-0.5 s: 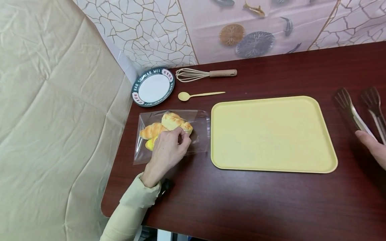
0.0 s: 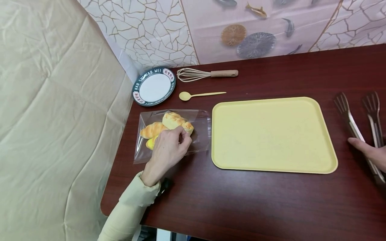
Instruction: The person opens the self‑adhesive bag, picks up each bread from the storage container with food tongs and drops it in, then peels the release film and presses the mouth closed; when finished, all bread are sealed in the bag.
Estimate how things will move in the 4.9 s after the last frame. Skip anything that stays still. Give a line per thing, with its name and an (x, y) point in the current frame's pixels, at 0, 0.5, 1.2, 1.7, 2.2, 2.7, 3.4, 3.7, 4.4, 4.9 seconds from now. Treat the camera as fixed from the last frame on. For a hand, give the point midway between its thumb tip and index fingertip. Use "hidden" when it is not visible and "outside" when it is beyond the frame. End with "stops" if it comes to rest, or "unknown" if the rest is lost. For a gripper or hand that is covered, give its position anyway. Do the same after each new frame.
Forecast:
clear self-adhesive bag of bread: (171, 135) (171, 135) (170, 135) (170, 135) (170, 135) (172, 135) (173, 136) (173, 135) (175, 130) (177, 126)
left hand: (190, 138) (190, 138) (191, 137) (191, 137) (191, 136) (187, 114) (203, 109) (203, 113) (185, 97) (162, 89)

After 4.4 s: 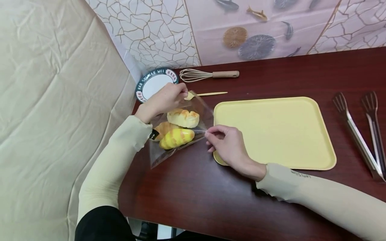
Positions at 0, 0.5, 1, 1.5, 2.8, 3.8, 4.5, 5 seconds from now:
left hand: (188, 96) (166, 87) (149, 99) (139, 112) (155, 107) (173, 108) (175, 111) (176, 113)
right hand: (209, 135) (217, 119) (218, 117) (225, 101) (229, 99) (172, 104) (177, 109) (183, 106)

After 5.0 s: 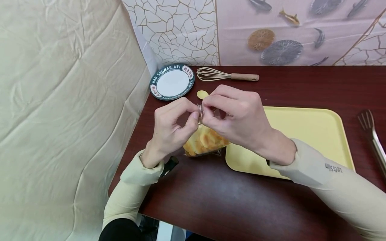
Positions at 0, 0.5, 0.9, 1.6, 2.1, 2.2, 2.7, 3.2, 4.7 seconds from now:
clear self-adhesive bag of bread: (205, 136) (207, 140) (209, 140) (210, 136) (212, 135) (212, 133) (213, 137) stops
left hand: (201, 113) (204, 117) (209, 117) (207, 116) (210, 112) (209, 110) (212, 113) (212, 112) (216, 114)
right hand: (211, 107) (209, 114) (216, 114) (217, 109) (219, 107) (221, 105) (212, 117) (214, 115) (224, 113)

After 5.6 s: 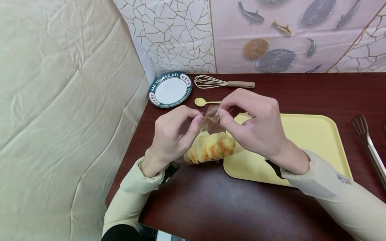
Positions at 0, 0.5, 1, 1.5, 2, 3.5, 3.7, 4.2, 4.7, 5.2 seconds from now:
thin clear release film strip: hidden hidden hidden (214, 112) (219, 111) (282, 114) (287, 116) (294, 120) (302, 121) (302, 121)
left hand: (205, 117) (206, 117) (205, 117) (198, 116) (192, 113) (176, 110) (176, 110) (179, 111) stops
right hand: (226, 111) (218, 109) (218, 109) (228, 110) (247, 109) (318, 114) (324, 116) (330, 119) (321, 110) (253, 127)

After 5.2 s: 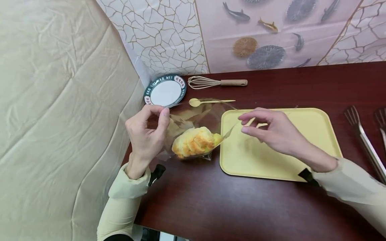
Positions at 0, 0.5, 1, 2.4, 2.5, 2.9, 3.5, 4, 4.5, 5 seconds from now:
clear self-adhesive bag of bread: (196, 134) (195, 132) (195, 135) (194, 137) (194, 137) (195, 138) (195, 138) (197, 138) (194, 142) (194, 144)
left hand: (170, 111) (172, 113) (167, 112) (162, 117) (163, 118) (165, 120) (167, 124) (165, 125) (168, 125) (188, 129)
right hand: (244, 124) (236, 120) (234, 120) (236, 122) (236, 123) (238, 125) (235, 124) (237, 117) (222, 135) (222, 136)

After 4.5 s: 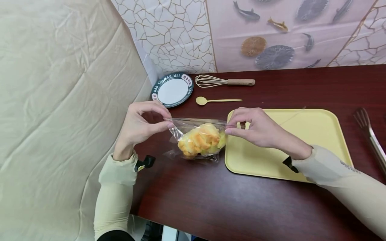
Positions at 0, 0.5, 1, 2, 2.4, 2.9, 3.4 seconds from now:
clear self-adhesive bag of bread: (201, 139) (201, 141) (201, 140) (197, 150) (196, 146) stops
left hand: (176, 121) (196, 126) (184, 127) (180, 122) (181, 115) (179, 109) (183, 108)
right hand: (229, 133) (229, 134) (232, 132) (224, 124) (223, 123) (227, 115) (259, 112)

